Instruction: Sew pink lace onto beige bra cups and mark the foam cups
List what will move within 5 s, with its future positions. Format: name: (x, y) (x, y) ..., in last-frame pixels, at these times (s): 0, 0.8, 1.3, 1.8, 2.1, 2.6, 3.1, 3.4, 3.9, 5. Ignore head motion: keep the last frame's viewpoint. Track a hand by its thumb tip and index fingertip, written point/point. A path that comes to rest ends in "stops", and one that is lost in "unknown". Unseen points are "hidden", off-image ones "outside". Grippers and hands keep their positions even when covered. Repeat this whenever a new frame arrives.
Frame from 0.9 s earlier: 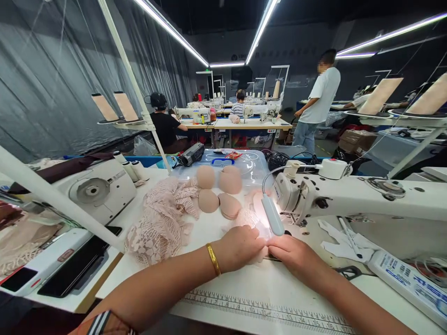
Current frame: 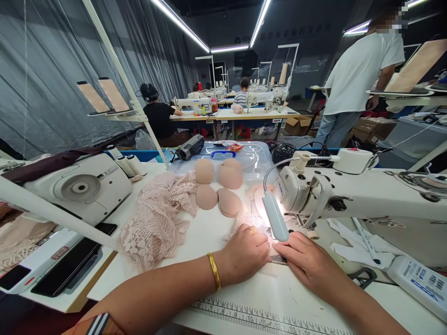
pink lace bra cup with beige pad: (250, 223) (264, 228) (264, 233) (259, 245) (231, 264) (240, 290) (252, 307) (256, 305) (260, 301) (290, 286)
left hand: (269, 255)/(259, 255) (268, 237)/(261, 234) (263, 228)/(257, 231) (242, 250)/(250, 244) (215, 286)/(221, 273) (229, 288)/(238, 275) (231, 282)/(245, 270) (238, 267)/(245, 264) (251, 276)/(259, 265) unknown
right hand: (291, 254)/(274, 252) (288, 245)/(282, 251) (288, 244)/(285, 253) unknown

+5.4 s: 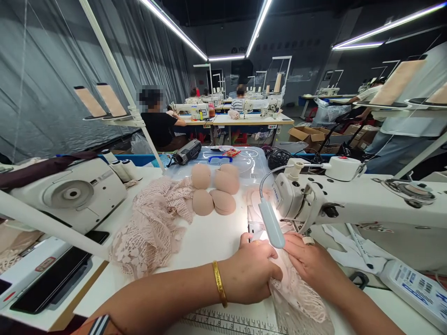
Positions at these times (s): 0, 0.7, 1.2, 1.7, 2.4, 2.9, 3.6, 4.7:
pink lace bra cup with beige pad: (292, 284) (286, 278) (279, 271) (276, 258) (273, 255) (271, 247) stops
left hand: (270, 286)/(277, 289) (264, 271)/(266, 275) (252, 257)/(254, 261) (248, 248)/(252, 250) (250, 247)/(260, 250) (263, 286)/(263, 259) (257, 250)/(263, 256) (251, 243)/(260, 247)
right hand: (290, 250)/(275, 252) (295, 251)/(277, 248) (293, 254)/(289, 268) (299, 252)/(288, 254) (290, 256)/(280, 247) (293, 251)/(281, 254) (285, 271)/(279, 260) (288, 245)/(275, 232)

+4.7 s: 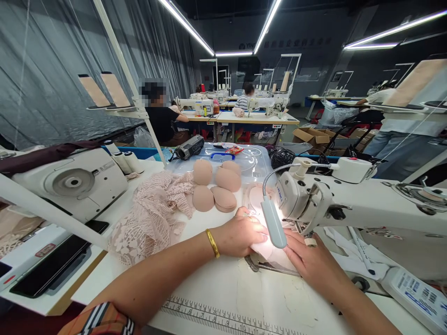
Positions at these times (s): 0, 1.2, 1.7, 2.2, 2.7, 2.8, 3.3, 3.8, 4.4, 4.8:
pink lace bra cup with beige pad: (270, 249) (270, 251) (274, 251) (273, 250) (266, 239) (265, 236) (265, 231) (259, 217) (250, 208) (245, 218)
left hand: (251, 241)/(259, 246) (255, 243)/(253, 248) (257, 244)/(254, 249) (257, 244)/(253, 247) (261, 254)/(253, 254) (265, 265)/(255, 260) (266, 256)/(256, 256) (256, 231)/(258, 235) (234, 177)/(236, 178) (261, 247)/(262, 250)
right hand: (288, 245)/(275, 231) (295, 248)/(280, 241) (293, 243)/(288, 253) (293, 245)/(290, 257) (289, 254)/(279, 253) (288, 260)/(278, 262) (285, 256)/(280, 265) (283, 248)/(279, 250) (283, 248)/(280, 251) (285, 246)/(278, 246)

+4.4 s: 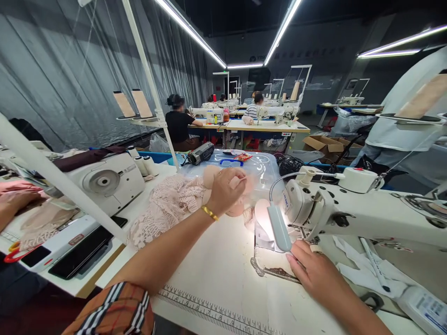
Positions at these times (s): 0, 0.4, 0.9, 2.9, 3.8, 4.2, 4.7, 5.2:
pink lace bra cup with beige pad: (257, 212) (252, 223) (252, 225) (221, 297) (215, 316) (223, 325) (192, 231) (193, 233)
pink lace cup piece: hidden hidden hidden hidden (210, 252) (210, 252) (210, 252) (242, 306)
black thread snips: (370, 301) (370, 301) (370, 301) (370, 301) (347, 300) (263, 278) (334, 296) (347, 296)
left hand: (243, 182)/(245, 184) (268, 252)/(269, 255) (268, 243)/(267, 248) (218, 265)/(219, 248) (233, 308)/(249, 262) outside/(267, 287) (222, 259)/(238, 243) outside
right hand: (291, 255)/(287, 258) (292, 253)/(286, 253) (292, 254)/(287, 258) (219, 306)/(230, 261) (343, 307)/(337, 301) (263, 285)/(268, 291) (330, 306)/(328, 278) (291, 307)/(284, 298)

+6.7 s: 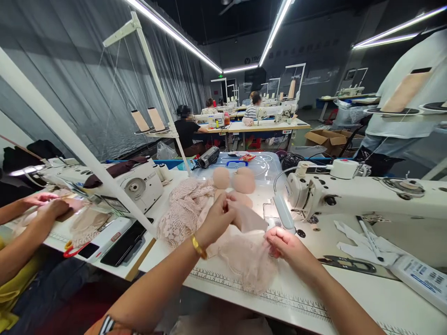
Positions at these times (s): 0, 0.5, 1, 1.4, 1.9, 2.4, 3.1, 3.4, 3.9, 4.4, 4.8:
pink lace cup piece: (249, 259) (261, 257) (253, 235) (252, 218) (255, 221) (254, 220) (270, 220) (270, 220) (269, 219) (253, 238) (251, 246)
beige oval foam pad: (247, 217) (255, 279) (254, 233) (269, 225) (275, 223) (273, 221) (277, 225) (277, 226) (275, 223) (252, 238) (246, 258)
left hand: (233, 210)/(235, 201) (251, 263)/(245, 257) (242, 230)/(247, 229) (260, 239)/(262, 243) (269, 237)/(267, 241) (277, 240)/(269, 243) (278, 232)/(272, 231) (276, 230)/(274, 230) (271, 223)/(273, 223) (257, 257)/(257, 252) (256, 257)/(259, 249)
right hand: (267, 233)/(267, 243) (266, 246)/(269, 255) (283, 246)/(271, 242) (282, 242)/(271, 245) (297, 243)/(284, 241) (296, 241)/(283, 239) (296, 237)/(292, 243) (297, 239)/(293, 246) (296, 238)/(292, 245) (270, 238)/(270, 229) (265, 266)/(260, 247)

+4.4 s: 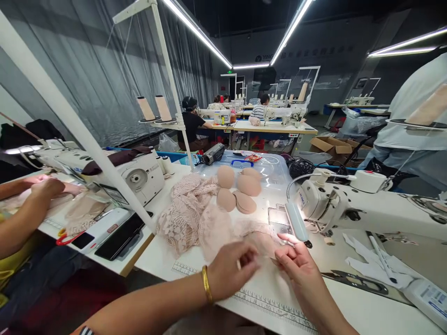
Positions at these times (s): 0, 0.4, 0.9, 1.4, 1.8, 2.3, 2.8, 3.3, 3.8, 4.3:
pink lace cup piece: (258, 244) (257, 252) (271, 273) (277, 271) (288, 272) (302, 281) (313, 280) (309, 272) (299, 256) (297, 252)
beige oval foam pad: (261, 246) (260, 266) (277, 277) (282, 275) (294, 272) hidden hidden hidden hidden hidden
left hand: (263, 265)/(262, 259) (266, 267)/(267, 257) (266, 253)/(270, 249) (275, 249)/(277, 247) (289, 305)/(297, 294) (273, 266)/(279, 270) (291, 285)/(298, 280) (284, 271)/(291, 270) (270, 244)/(275, 247) (273, 246)/(277, 247)
right hand: (278, 246)/(276, 235) (273, 275)/(266, 253) (287, 274)/(295, 246) (288, 270)/(295, 248) (300, 280)/(295, 259) (304, 249)/(291, 254) (309, 247)/(295, 248) (310, 246)/(296, 247) (312, 246)/(301, 251) (314, 250)/(309, 260)

